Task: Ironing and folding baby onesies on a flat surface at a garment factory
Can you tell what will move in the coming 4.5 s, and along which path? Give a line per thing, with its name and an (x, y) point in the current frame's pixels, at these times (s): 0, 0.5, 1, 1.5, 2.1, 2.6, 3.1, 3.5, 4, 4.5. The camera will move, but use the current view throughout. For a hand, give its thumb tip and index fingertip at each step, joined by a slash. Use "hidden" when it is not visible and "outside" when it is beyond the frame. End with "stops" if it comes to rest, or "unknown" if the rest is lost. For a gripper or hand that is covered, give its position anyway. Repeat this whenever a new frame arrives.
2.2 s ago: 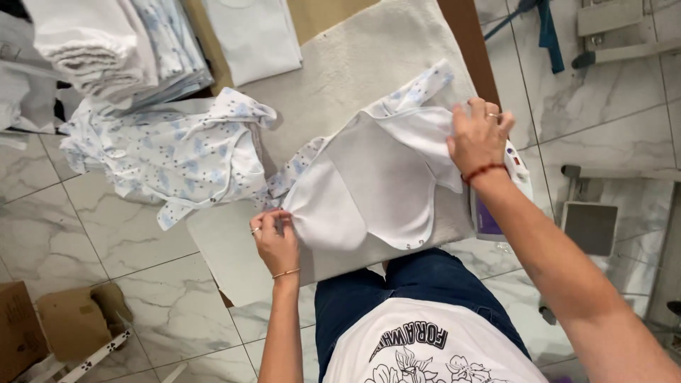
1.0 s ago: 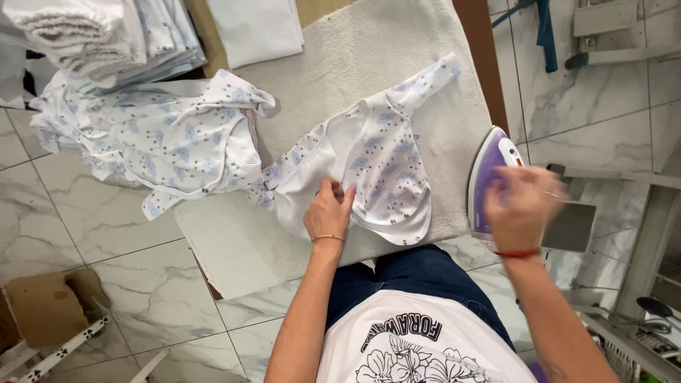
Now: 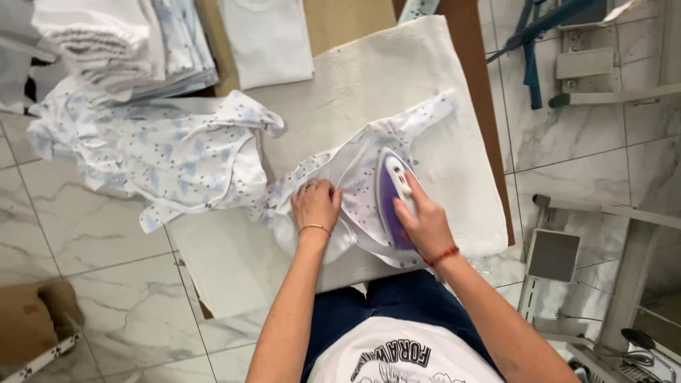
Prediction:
purple and white iron: (397, 199) (385, 213) (374, 197) (370, 208) (484, 211) (466, 144) (418, 124) (443, 111) (441, 105) (409, 121)
cloud-print baby onesie: (351, 186) (348, 189) (345, 192) (340, 195) (360, 195) (375, 187) (370, 190) stops
left hand: (339, 189)/(330, 194) (339, 187)/(330, 193) (308, 192)/(308, 200) (316, 222)/(316, 229) (336, 232)/(333, 236) (384, 123)/(370, 124) (375, 124)/(366, 128) stops
right hand: (395, 205)/(404, 172) (383, 212)/(392, 180) (372, 201)/(383, 170) (363, 212)/(378, 181) (479, 208)/(491, 182) (462, 138)/(470, 109) (413, 122)/(409, 93) (438, 93)/(455, 71) (434, 83)/(448, 62) (400, 118)/(399, 88)

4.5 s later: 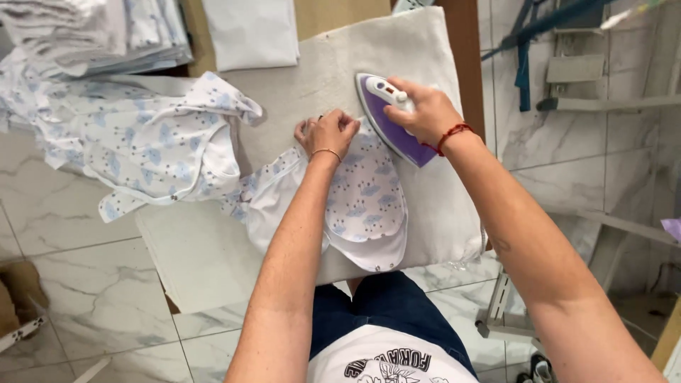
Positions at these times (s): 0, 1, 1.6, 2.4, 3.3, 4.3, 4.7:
purple and white iron: (395, 118) (461, 200) stops
cloud-print baby onesie: (349, 191) (328, 193) (327, 195) (336, 188) (358, 183) (351, 180) (350, 180)
left hand: (356, 124)/(351, 126) (271, 236)/(261, 242) (258, 251)/(252, 263) (271, 249)/(262, 258) (382, 157)/(380, 160) (384, 139)/(385, 146) (392, 144)/(389, 145)
right hand: (384, 116)/(385, 82) (344, 203)/(337, 194) (310, 206)/(316, 204) (301, 173)/(300, 170) (390, 167)/(390, 161) (397, 163)/(393, 156) (396, 155)/(399, 155)

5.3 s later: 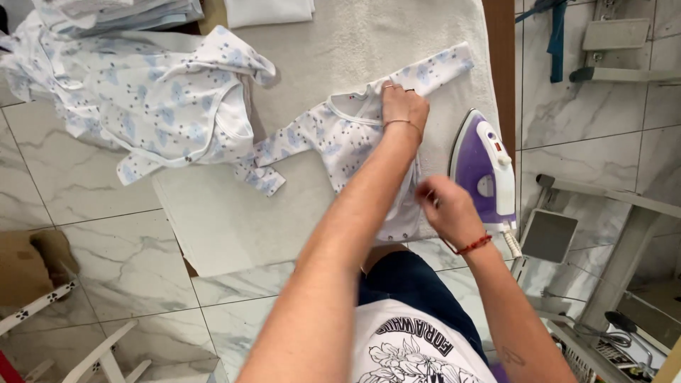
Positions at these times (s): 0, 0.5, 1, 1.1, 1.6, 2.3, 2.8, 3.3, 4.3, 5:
left hand: (426, 101)/(413, 105) (388, 214)/(384, 213) (383, 221)/(387, 213) (389, 226)/(386, 225) (388, 221)/(382, 220) (383, 217)/(374, 218) (383, 224)/(376, 220) (374, 224)/(367, 221) (305, 127)/(289, 109) (256, 177)/(241, 171)
right hand: (418, 199)/(417, 194) (403, 233)/(405, 233) (401, 221)/(403, 220) (402, 218)/(404, 218) (403, 214)/(406, 215) (400, 210)/(404, 207) (400, 210)/(404, 203) (384, 216)/(389, 211) (406, 88)/(404, 60) (496, 59)/(502, 53)

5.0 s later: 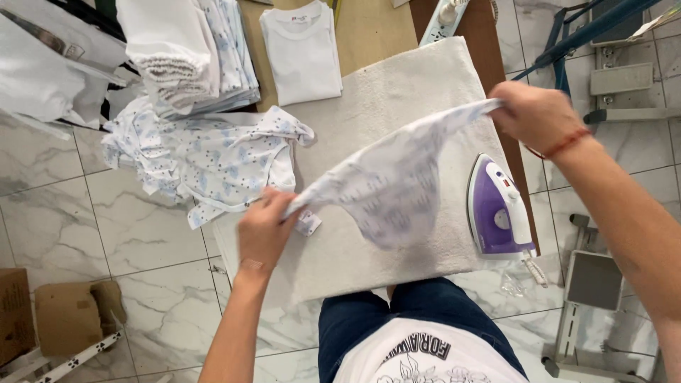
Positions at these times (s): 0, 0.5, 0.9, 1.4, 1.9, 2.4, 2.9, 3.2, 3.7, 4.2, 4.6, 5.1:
cloud-print baby onesie: (392, 179) (377, 227) (374, 215) (374, 216) (378, 220) (378, 223) (373, 211) stops
left hand: (306, 206)/(295, 203) (299, 299)/(305, 294) (367, 262)/(372, 249) (396, 259)/(381, 216) (341, 271)/(327, 251) (345, 287)/(333, 281) (384, 281)/(373, 244) (395, 283)/(387, 250) (388, 284)/(396, 271) (387, 260)/(372, 253) (373, 266)/(365, 265) (392, 289)/(392, 253)
right hand: (489, 108)/(494, 104) (503, 229)/(487, 227) (406, 250)/(400, 246) (393, 263)/(396, 259) (542, 214)/(547, 210) (499, 209)/(498, 216) (394, 253)/(394, 241) (437, 216)/(433, 212) (392, 264)/(409, 248) (415, 247)/(416, 242) (410, 252)/(409, 254) (406, 273)/(390, 251)

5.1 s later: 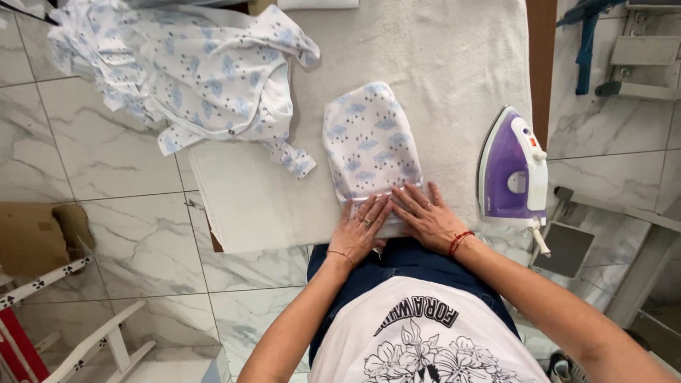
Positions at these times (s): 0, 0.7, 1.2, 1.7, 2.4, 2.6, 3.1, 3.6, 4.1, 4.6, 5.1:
cloud-print baby onesie: (373, 152) (378, 160) (383, 177) (375, 166) (384, 164) (384, 163) (380, 166) (379, 159) (369, 148) (370, 141) (377, 139)
left hand: (385, 241)/(391, 204) (350, 127)/(333, 116) (336, 155)/(354, 144) (320, 140)/(327, 127) (344, 130)/(351, 120) (360, 163)/(351, 133) (341, 156)/(354, 153) (352, 209)/(377, 195) (329, 161)/(333, 164) (325, 138)/(318, 135) (354, 141)/(336, 138)
right hand: (402, 227)/(389, 202) (381, 120)/(391, 107) (408, 130)/(386, 113) (397, 132)/(391, 107) (388, 120)/(392, 97) (385, 162)/(390, 123) (397, 157)/(402, 150) (427, 180)/(397, 173) (405, 146)/(409, 139) (397, 121)/(415, 117) (399, 128)/(409, 114)

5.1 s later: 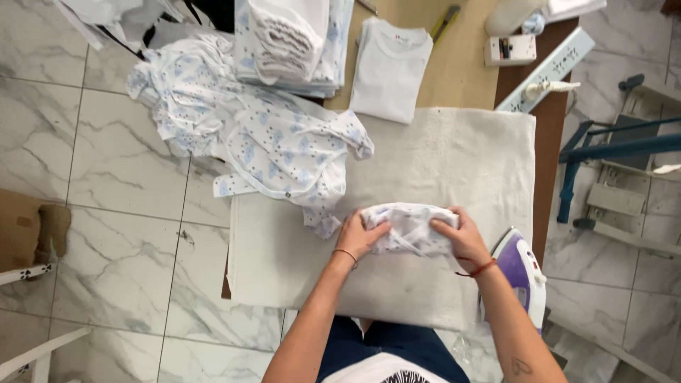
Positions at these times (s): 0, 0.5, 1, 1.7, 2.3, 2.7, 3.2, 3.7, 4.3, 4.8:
purple and white iron: (517, 279) (517, 279) (517, 279) (517, 279) (517, 279) (517, 279) (517, 279) (517, 279) (517, 279) (503, 336)
cloud-print baby onesie: (409, 229) (421, 34) (393, 98) stops
cloud-print baby onesie: (183, 94) (183, 94) (183, 94) (191, 82) (126, 159) outside (426, 286) (422, 238) (421, 243) (414, 241)
left hand: (392, 226)/(373, 218) (289, 137)/(280, 117) (164, 208)/(159, 206) (188, 124)/(190, 131) (220, 233)/(219, 215) (313, 356)/(312, 346) (374, 252)/(377, 223) (384, 271)/(373, 261) (415, 304)/(418, 304) (465, 234)/(477, 200)
right hand: (430, 224)/(439, 214) (412, 80)/(414, 64) (392, 158)/(392, 163) (428, 181)/(422, 195) (255, 265)/(284, 168) (451, 373)/(444, 355) (492, 264)/(494, 237) (401, 276)/(409, 272) (534, 293)/(568, 291) (521, 353)/(547, 325)

